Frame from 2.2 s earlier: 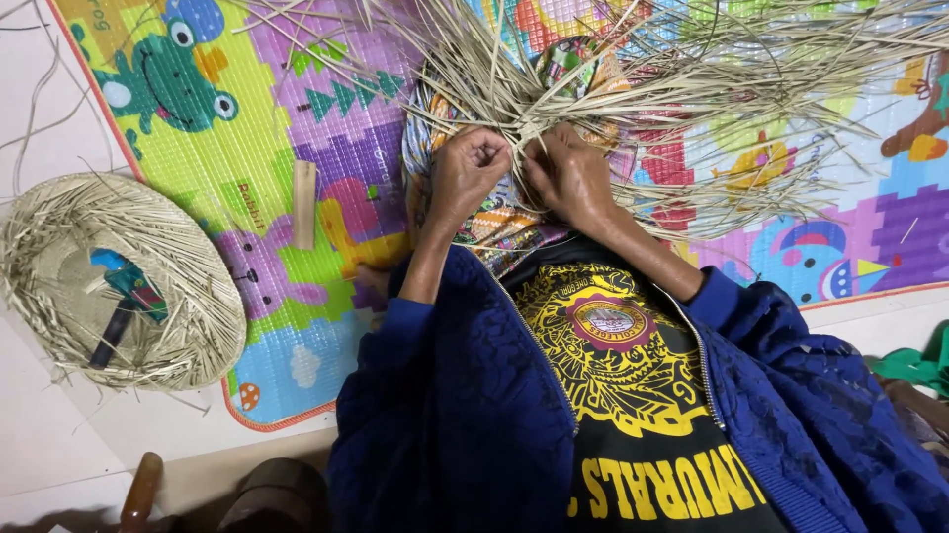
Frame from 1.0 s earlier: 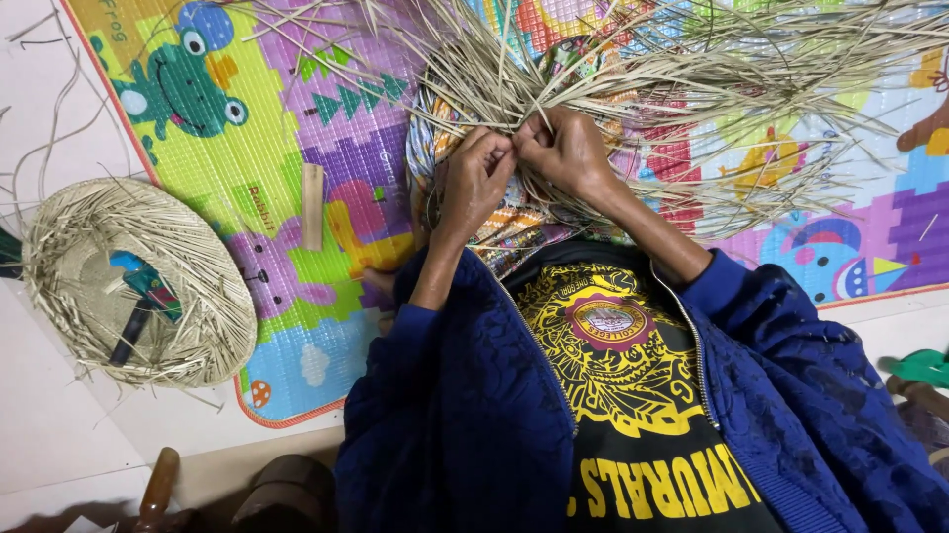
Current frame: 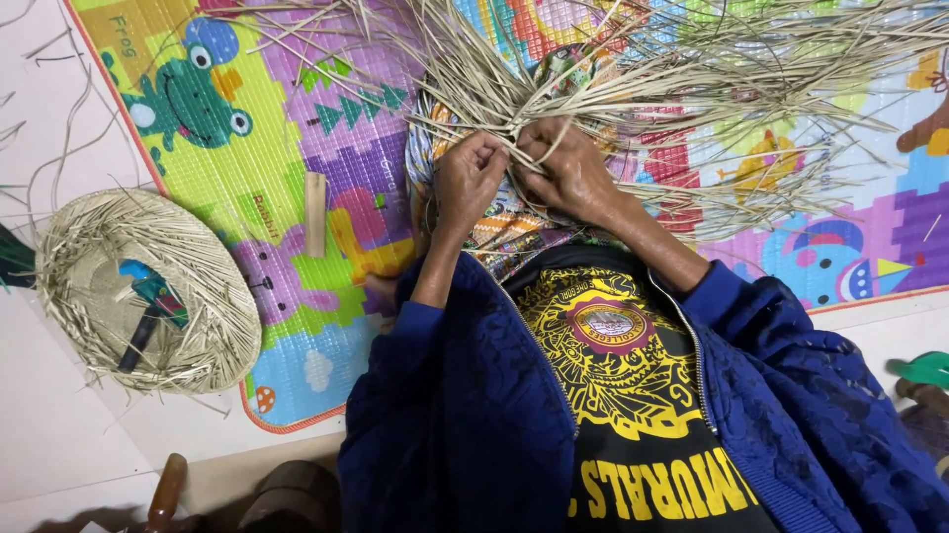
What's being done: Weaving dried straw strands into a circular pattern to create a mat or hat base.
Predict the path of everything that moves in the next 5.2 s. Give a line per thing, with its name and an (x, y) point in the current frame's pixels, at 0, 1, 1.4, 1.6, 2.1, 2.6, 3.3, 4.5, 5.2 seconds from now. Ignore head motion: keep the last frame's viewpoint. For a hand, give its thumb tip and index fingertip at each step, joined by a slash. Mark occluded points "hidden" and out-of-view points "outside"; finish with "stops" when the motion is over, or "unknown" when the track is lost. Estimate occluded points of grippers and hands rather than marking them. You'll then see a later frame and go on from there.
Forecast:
circular straw weaving with long loose strands: (520, 133) (532, 132) (533, 132) (530, 131) (525, 132) (528, 132) (528, 132) (530, 141) (540, 146)
left hand: (500, 150)/(503, 153) (513, 142)/(515, 148) (526, 143)/(513, 144) (514, 147)/(507, 142) (515, 149)/(506, 150) (506, 149)/(502, 154) (514, 142)/(505, 156) (520, 154)/(512, 161) (525, 157)/(513, 166)
right hand: (519, 165)/(520, 158) (531, 158)/(531, 159) (528, 137)/(539, 136) (538, 151)/(535, 138) (529, 134)/(523, 139) (544, 177)/(537, 164) (537, 165)/(547, 162) (551, 145)/(540, 136) (511, 245)/(524, 245)

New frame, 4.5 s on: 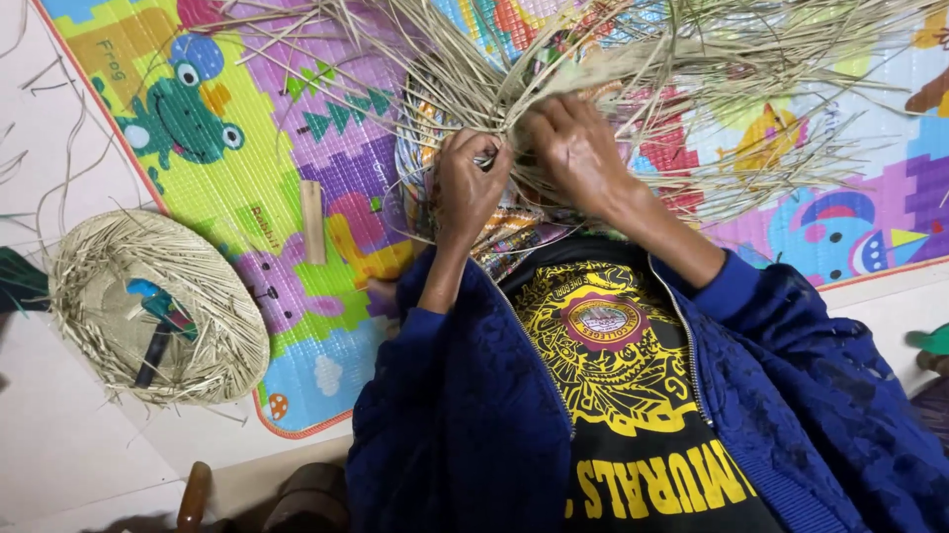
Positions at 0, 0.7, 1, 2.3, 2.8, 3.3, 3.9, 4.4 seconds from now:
circular straw weaving with long loose strands: (517, 133) (525, 140) (523, 140) (497, 138) (500, 140) (504, 140) stops
left hand: (509, 147)/(502, 155) (514, 150)/(503, 160) (506, 149)/(498, 163) (478, 157)/(480, 165) (487, 163)/(490, 171) (494, 165)/(494, 169) stops
right hand: (538, 136)/(525, 128) (497, 245)/(512, 243) (446, 218)/(495, 167) (479, 140)/(473, 135) (485, 135)/(490, 141) (491, 135)/(497, 141) (520, 174)/(521, 148) (518, 145)/(526, 151)

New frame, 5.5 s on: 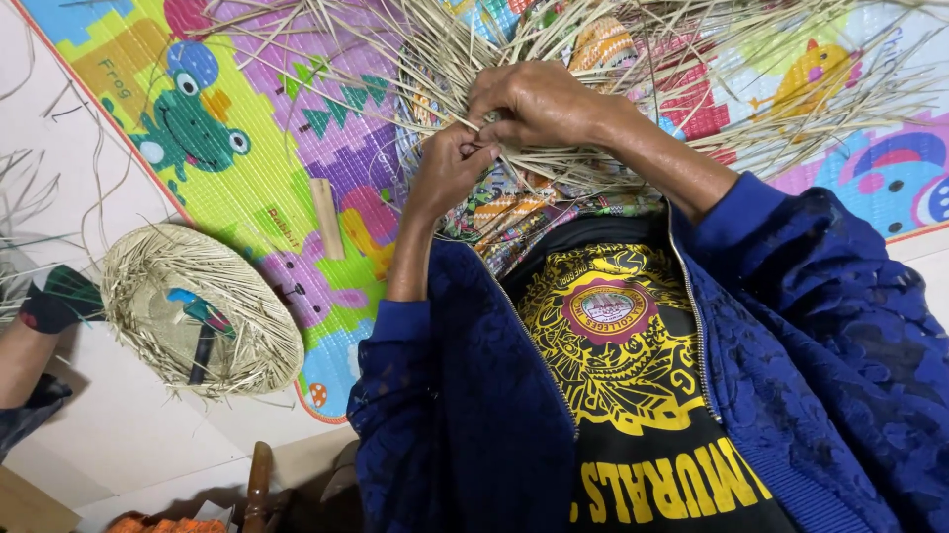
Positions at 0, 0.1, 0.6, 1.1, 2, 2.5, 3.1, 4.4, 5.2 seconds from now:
left hand: (499, 154)/(491, 158) (499, 154)/(494, 155) (501, 155)/(497, 159) (490, 147)/(490, 151) (489, 150)/(486, 151) (479, 149)/(487, 153) (485, 152)/(488, 151) (503, 152)/(500, 152) (512, 159)/(512, 166)
right hand: (493, 130)/(483, 128) (489, 131)/(489, 130) (482, 125)/(489, 128) (479, 123)/(484, 122) (482, 138)/(478, 141) (512, 166)/(509, 165) (523, 159)/(524, 160) (512, 135)/(502, 131) (510, 133)/(506, 133)

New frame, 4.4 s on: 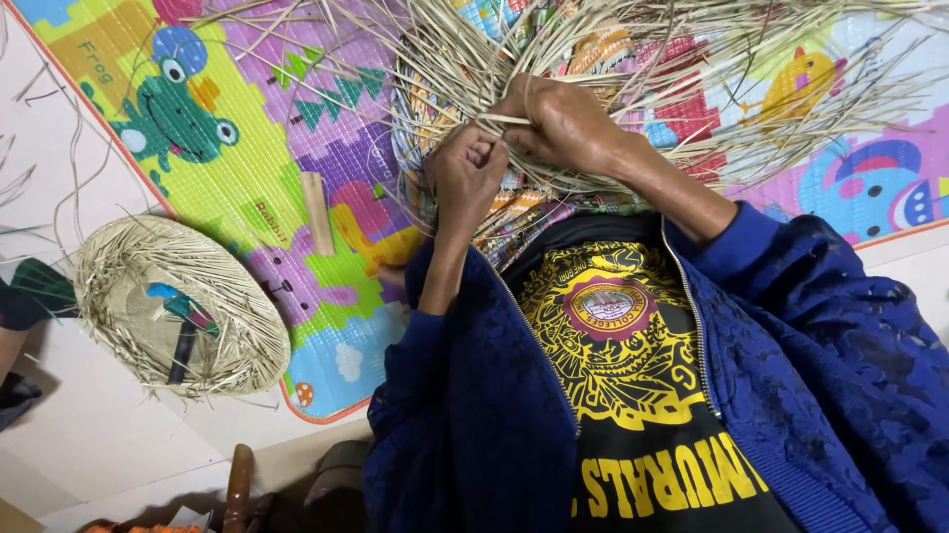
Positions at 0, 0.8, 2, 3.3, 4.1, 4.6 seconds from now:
left hand: (503, 149)/(500, 149) (511, 156)/(512, 163) (502, 142)/(500, 152) (500, 136)/(498, 135) (500, 129)/(495, 134) (501, 123)/(499, 140)
right hand: (512, 131)/(502, 127) (509, 130)/(505, 129) (526, 143)/(532, 147) (510, 127)/(507, 118) (528, 138)/(533, 135) (743, 108)/(741, 97)

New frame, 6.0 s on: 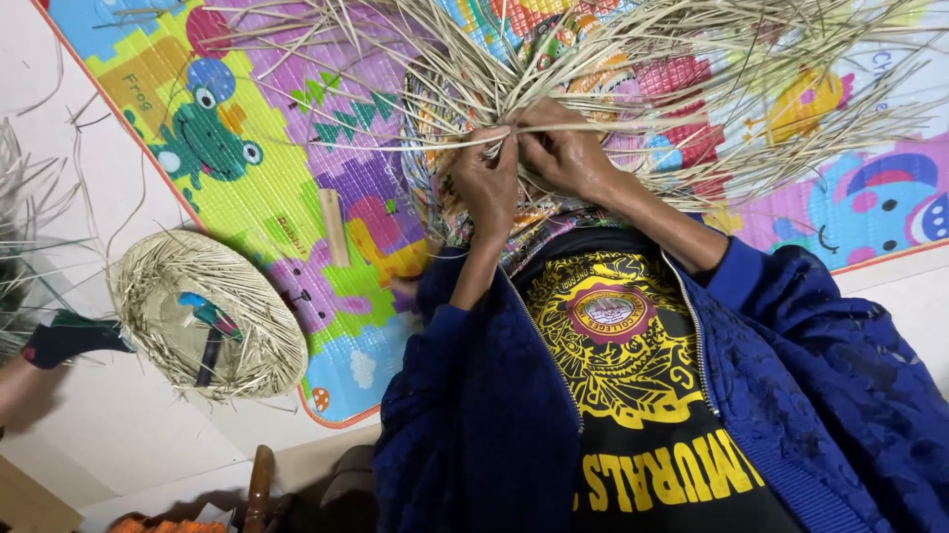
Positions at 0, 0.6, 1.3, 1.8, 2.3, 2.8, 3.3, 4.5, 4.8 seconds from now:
circular straw weaving with long loose strands: (516, 126) (518, 130) (530, 132) (528, 132) (530, 133) (532, 134) (535, 135) (526, 142) (526, 142)
left hand: (509, 137)/(506, 134) (513, 143)/(496, 143) (512, 141)/(501, 132) (510, 140)/(513, 146) (520, 144)/(521, 151) (519, 149)/(520, 155) (521, 148)/(520, 152) (504, 162)/(492, 181) (506, 157)/(495, 177)
right hand: (523, 135)/(509, 129) (533, 148)/(517, 141) (750, 43)/(764, 48) outside/(933, 54) (547, 140)/(543, 134) (546, 140)/(551, 135) (538, 143)/(554, 147) (468, 274)/(436, 255) (468, 293)/(435, 278)

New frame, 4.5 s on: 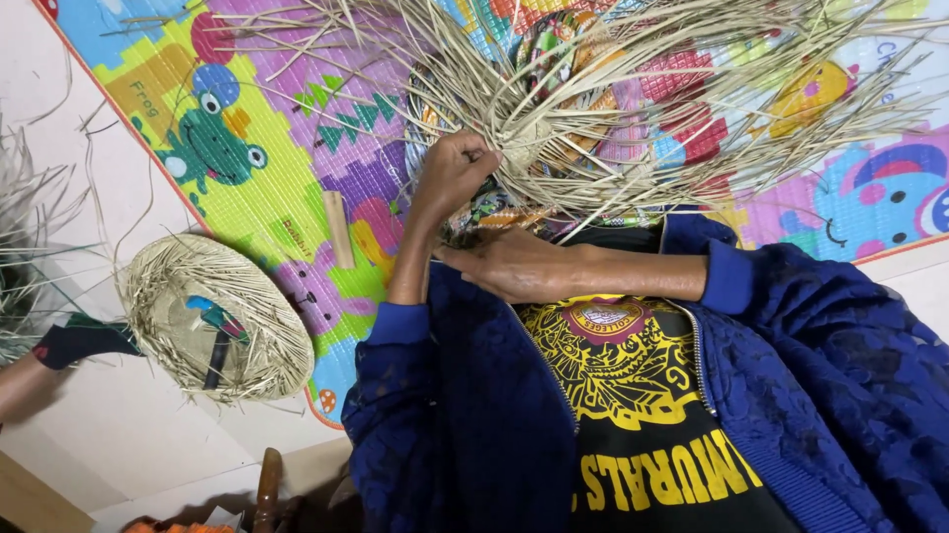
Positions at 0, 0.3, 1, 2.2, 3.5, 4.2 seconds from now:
left hand: (501, 160)/(489, 179) (503, 155)/(493, 176) (491, 155)/(495, 164) (509, 157)/(512, 160) (510, 152)/(510, 159) (521, 155)/(515, 161)
right hand: (466, 270)/(435, 251) (466, 289)/(434, 274) (509, 158)/(501, 136) (523, 177)/(528, 183) (534, 180)/(531, 176) (524, 134)/(528, 134)

